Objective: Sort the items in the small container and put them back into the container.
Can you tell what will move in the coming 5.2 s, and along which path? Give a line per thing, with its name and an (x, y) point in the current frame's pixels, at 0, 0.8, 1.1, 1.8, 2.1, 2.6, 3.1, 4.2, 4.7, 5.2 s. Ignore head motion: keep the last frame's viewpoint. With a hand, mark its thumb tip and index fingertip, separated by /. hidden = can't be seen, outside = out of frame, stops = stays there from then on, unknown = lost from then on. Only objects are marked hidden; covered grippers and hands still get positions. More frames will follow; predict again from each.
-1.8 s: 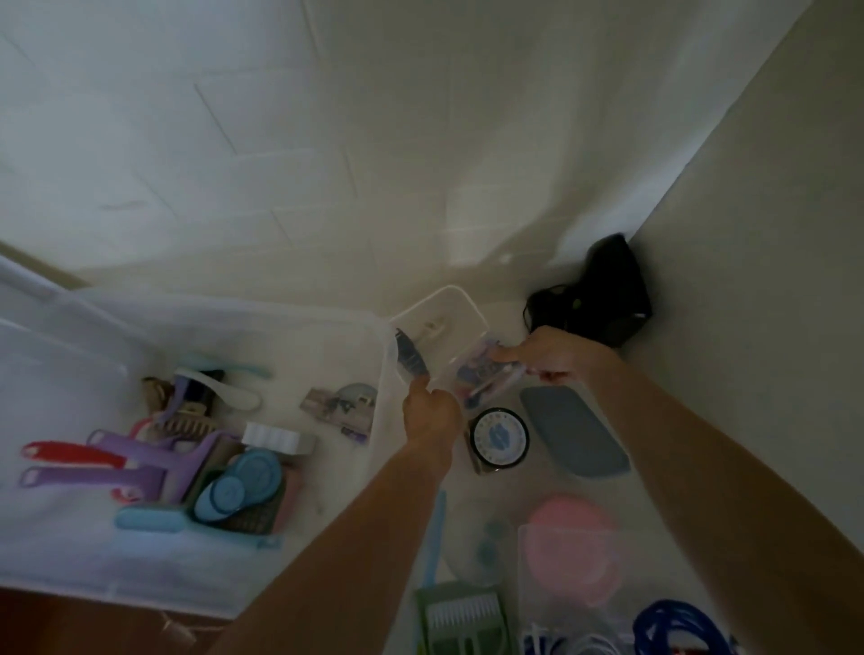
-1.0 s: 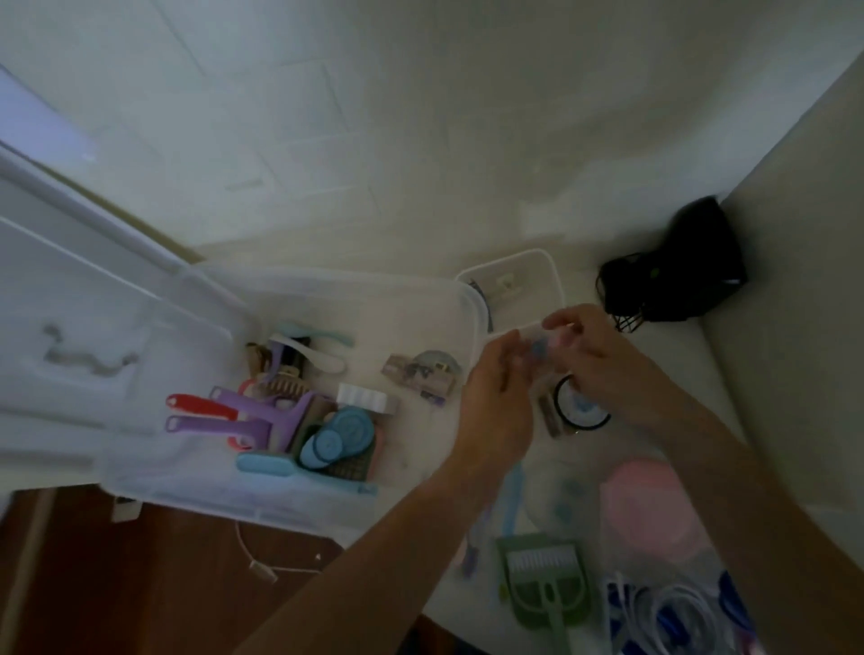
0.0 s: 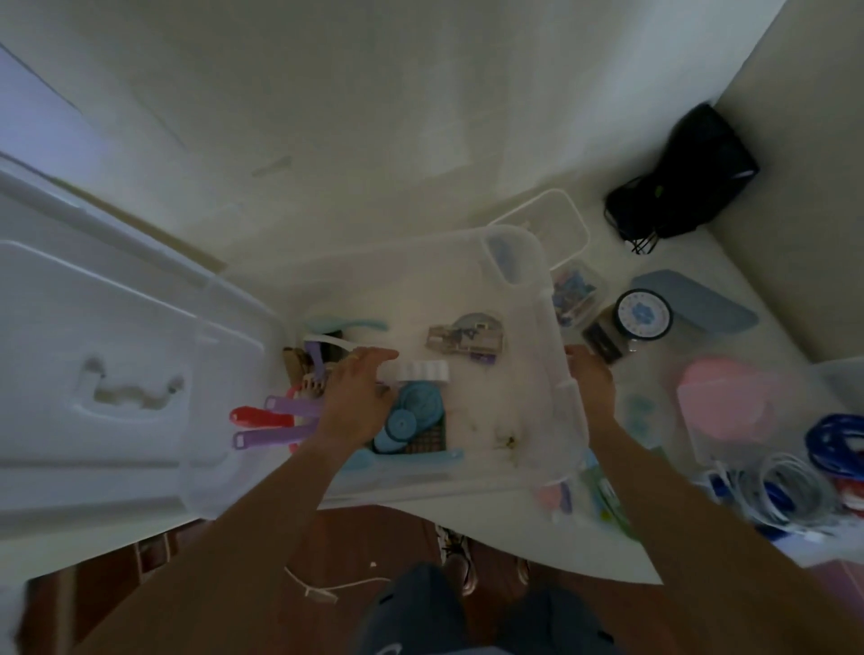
small clear box of colorful clips: (574, 293) (574, 293) (574, 293) (574, 293) (574, 293) (574, 293) (588, 284) (623, 202) (595, 206) (541, 219)
white perforated tray: (416, 370) (432, 371) (455, 364) (467, 403) stops
left hand: (388, 393)/(393, 358) (437, 383)/(432, 370) (446, 369)/(443, 348) (435, 403)/(445, 386) (430, 404)/(434, 397) (458, 372)/(461, 355) (624, 291)/(634, 298) (718, 216)/(610, 155) (718, 234)/(600, 106) (682, 252)/(533, 159)
right hand: (559, 369)/(560, 360) (588, 391)/(595, 368) (541, 386)/(532, 357) (486, 384)/(484, 372) (501, 434)/(500, 431) (499, 422)/(492, 414) (665, 254)/(648, 242) (727, 145)/(823, 147) (793, 234)/(783, 172) (704, 263)/(858, 176)

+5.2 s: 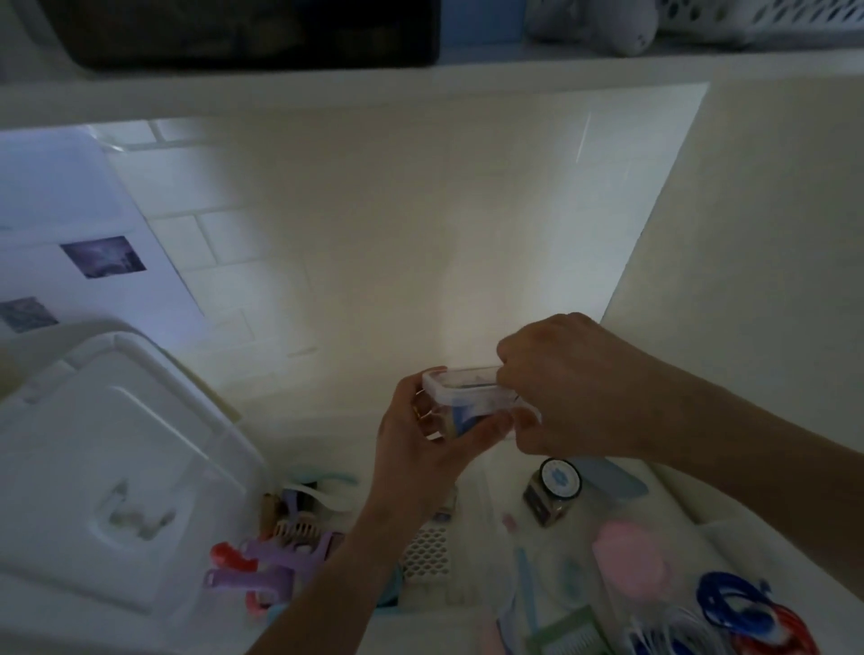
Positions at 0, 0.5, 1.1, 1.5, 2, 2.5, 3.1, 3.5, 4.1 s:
small clear box of colorful clips: (473, 401) (470, 402) (468, 403) (447, 417) (440, 421) (450, 409) (470, 416) (452, 401) (453, 401)
left hand: (509, 420)/(457, 376) (499, 426)/(442, 375) (496, 432)/(436, 383) (483, 461)/(443, 388) (474, 454)/(429, 398) (476, 459)/(412, 393) (480, 444)/(396, 382) (473, 444)/(400, 381) (437, 404)/(425, 369)
right hand: (515, 424)/(538, 399) (507, 429)/(520, 407) (501, 439)/(507, 413) (511, 464)/(489, 425) (480, 448)/(458, 420) (447, 489)/(426, 384) (466, 478)/(429, 363) (464, 348)/(462, 382) (440, 428)/(443, 395)

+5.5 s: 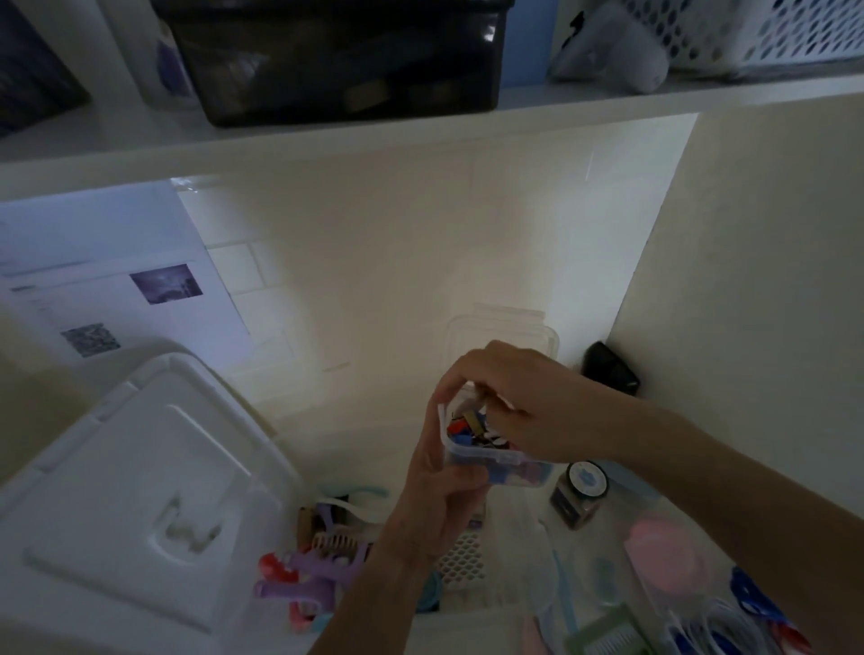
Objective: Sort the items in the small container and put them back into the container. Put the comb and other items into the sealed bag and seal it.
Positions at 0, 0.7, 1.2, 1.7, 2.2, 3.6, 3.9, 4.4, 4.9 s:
small clear box of colorful clips: (489, 443) (481, 427) (470, 406) (488, 417) (508, 429) (524, 490) (518, 484) stops
bunch of purple, white and teal combs and brushes: (344, 508) (344, 508) (344, 508) (344, 508) (344, 508) (344, 508) (344, 508) (340, 499) (366, 496)
left hand: (506, 458)/(480, 389) (491, 444)/(460, 365) (475, 406)/(452, 358) (482, 452)/(460, 389) (506, 469)/(479, 396) (350, 539)/(352, 519) (347, 555)/(347, 535) (322, 558)/(336, 528) (317, 534)/(318, 524)
right hand: (489, 398)/(440, 400) (524, 308)/(497, 289) (491, 435)/(482, 371) (518, 447)/(510, 362) (534, 476)/(519, 383) (523, 482)/(534, 485) (526, 468)/(532, 474) (361, 526)/(354, 492) (386, 510)/(390, 498)

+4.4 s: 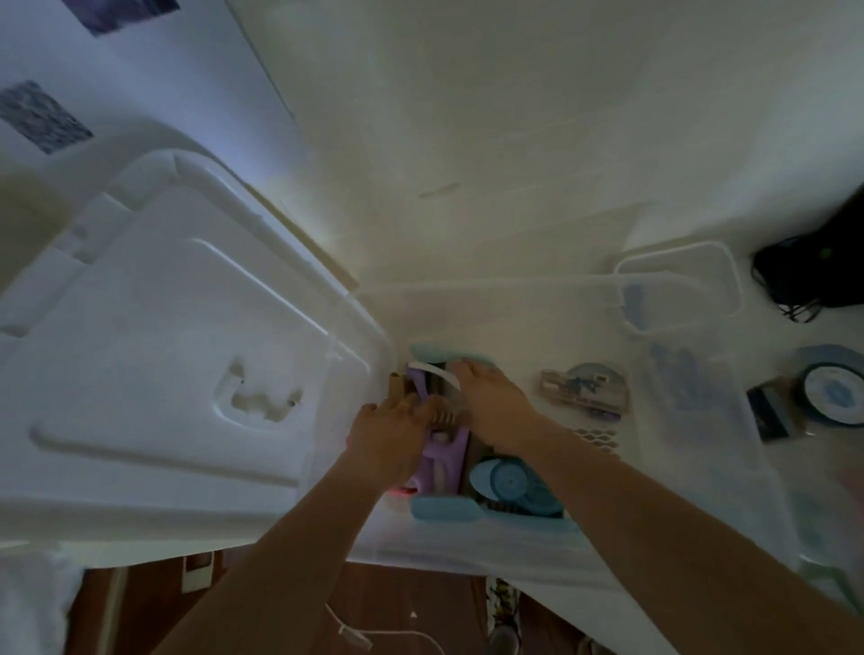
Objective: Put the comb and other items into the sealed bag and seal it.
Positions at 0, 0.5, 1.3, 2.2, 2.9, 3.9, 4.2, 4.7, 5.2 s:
bunch of purple, white and teal combs and brushes: (440, 373) (471, 369) (615, 384) outside (862, 650) outside hidden hidden hidden
clear zip bag with blue seal: (731, 568) (731, 568) (731, 568) (731, 568) (726, 578) outside outside outside outside
left hand: (420, 440)/(436, 406) (412, 411)/(413, 397) (569, 386)/(543, 352) (843, 638)/(790, 584) (715, 612)/(704, 601) outside outside outside outside
right hand: (465, 405)/(457, 364) (494, 388)/(499, 372) (573, 398)/(577, 394) outside (793, 626)/(794, 643) outside outside outside outside

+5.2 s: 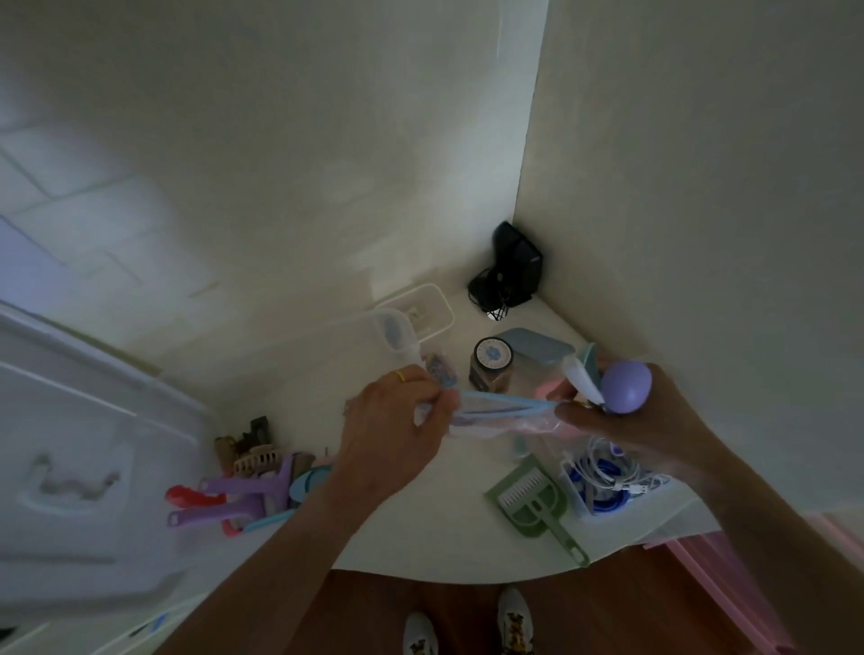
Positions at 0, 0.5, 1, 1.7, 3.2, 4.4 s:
bunch of purple, white and teal combs and brushes: (613, 386) (512, 384) (486, 427) (493, 436) (452, 434) (446, 427)
clear zip bag with blue seal: (502, 413) (484, 437) (475, 443) (509, 459) (467, 433) (450, 410)
left hand: (452, 392)/(450, 410) (478, 437)/(463, 414) (485, 446)/(479, 397) (459, 439)/(480, 411) (411, 421)/(442, 386) (388, 402)/(387, 374)
right hand: (567, 414)/(566, 403) (458, 395)/(455, 378) (470, 453)/(468, 406) (507, 461)/(509, 441) (478, 387)/(457, 383) (517, 409)/(515, 378)

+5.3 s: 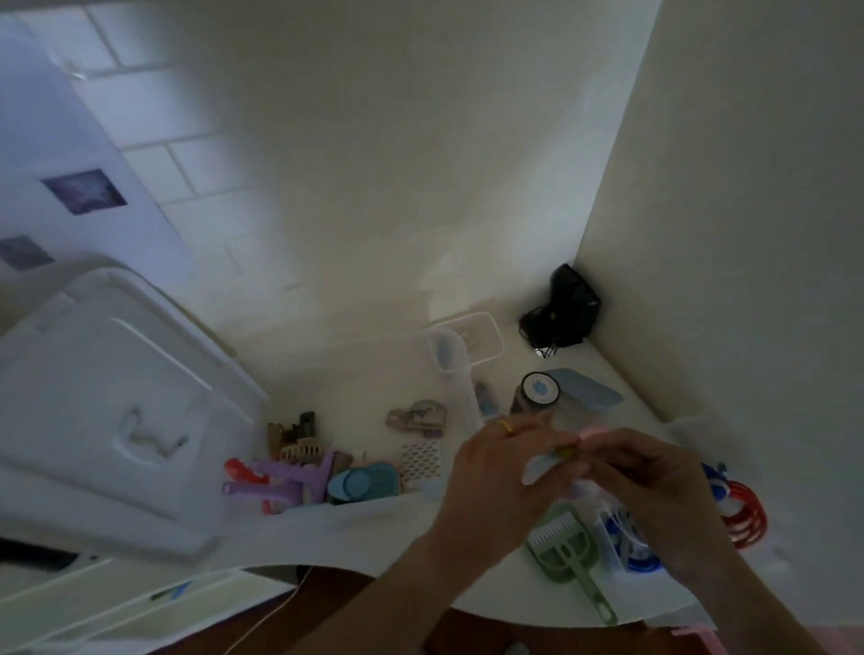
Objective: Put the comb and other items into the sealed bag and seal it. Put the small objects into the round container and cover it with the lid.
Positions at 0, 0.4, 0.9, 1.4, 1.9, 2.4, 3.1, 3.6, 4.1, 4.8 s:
bunch of purple, white and teal combs and brushes: hidden hidden (345, 515) (335, 512) (392, 523) (470, 568) hidden hidden (462, 515) (462, 515)
clear zip bag with blue seal: (545, 470) (448, 496) (345, 511) (336, 500) (394, 513) (472, 554) (479, 519) (494, 510) (462, 513) (462, 513)
round clear container: hidden hidden (541, 466) (541, 466) (541, 466) (541, 466) (541, 466) (541, 466) (541, 466) (514, 396)
left hand: (582, 461)/(574, 437) (460, 459)/(463, 458) (318, 504)/(318, 495) (252, 507)/(252, 501) (326, 492)/(330, 489) (429, 557)/(430, 549) (469, 560)/(474, 518) (477, 511)/(473, 499) (379, 445)/(373, 445) (524, 414)/(491, 341)
right hand: (585, 471)/(578, 455) (480, 479)/(475, 473) (395, 490)/(392, 486) (417, 486)/(415, 481) (463, 516)/(457, 481) (513, 538)/(515, 535) (501, 578)/(491, 532) (542, 520)/(528, 464) (506, 486)/(516, 427) (490, 404)/(534, 337)

